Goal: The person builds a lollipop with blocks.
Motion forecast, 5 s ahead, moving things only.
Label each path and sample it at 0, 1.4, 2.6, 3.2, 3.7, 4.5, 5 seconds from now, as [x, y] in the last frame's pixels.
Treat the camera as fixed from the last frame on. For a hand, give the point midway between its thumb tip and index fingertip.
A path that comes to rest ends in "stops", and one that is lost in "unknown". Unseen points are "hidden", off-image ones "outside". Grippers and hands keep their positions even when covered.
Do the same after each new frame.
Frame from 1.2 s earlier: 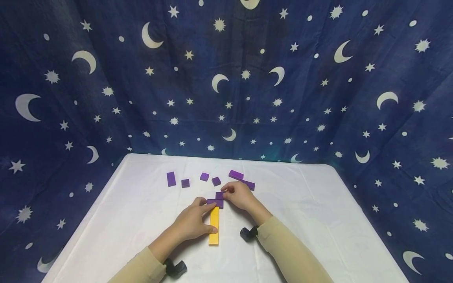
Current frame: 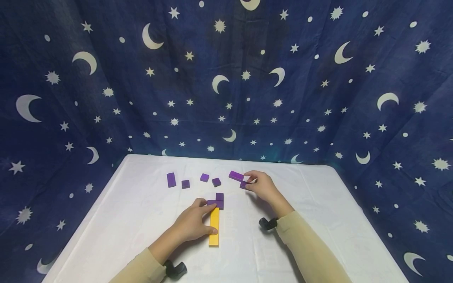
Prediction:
purple rectangular block: [246, 186] [244, 188] [242, 190] [234, 193] [228, 193] stops
right hand: [247, 181] [248, 190] [245, 193] [237, 196] [231, 196] stops

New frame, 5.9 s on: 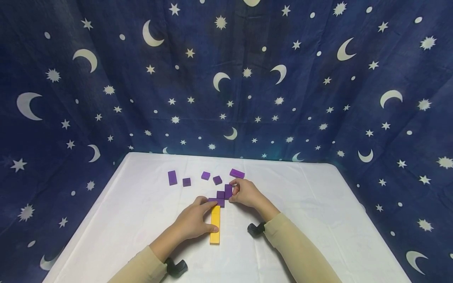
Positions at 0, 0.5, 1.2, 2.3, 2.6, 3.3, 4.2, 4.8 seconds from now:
left hand: [220, 217] [220, 216] [220, 216] [210, 201] [202, 193] [187, 182] stops

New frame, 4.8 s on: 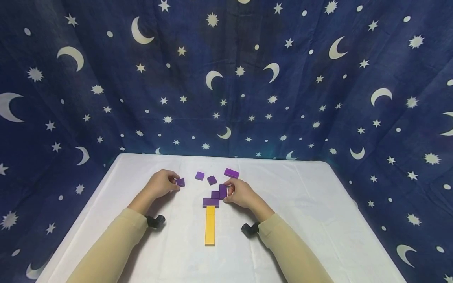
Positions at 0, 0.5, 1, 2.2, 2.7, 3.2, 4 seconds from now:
dark purple square block: [180, 182] [181, 183] [185, 183] [201, 191] [205, 192] stops
left hand: [180, 185] [180, 185] [184, 185] [201, 192] [204, 194] stops

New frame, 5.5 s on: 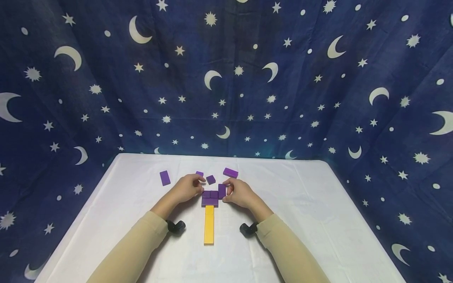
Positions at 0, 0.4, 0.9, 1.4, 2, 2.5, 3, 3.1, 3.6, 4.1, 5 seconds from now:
left hand: [205, 187] [206, 184] [208, 181] [210, 181] [211, 181] [211, 181] [213, 184] stops

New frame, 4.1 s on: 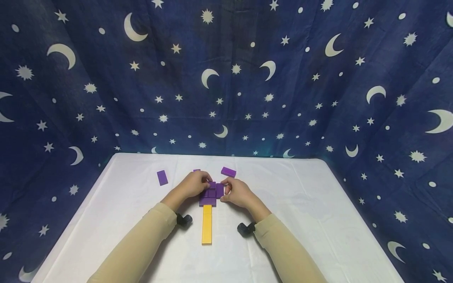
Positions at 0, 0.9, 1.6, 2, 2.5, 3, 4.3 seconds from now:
left hand: [212, 185] [211, 186] [212, 186] [212, 185] [209, 183] [204, 179] [195, 173]

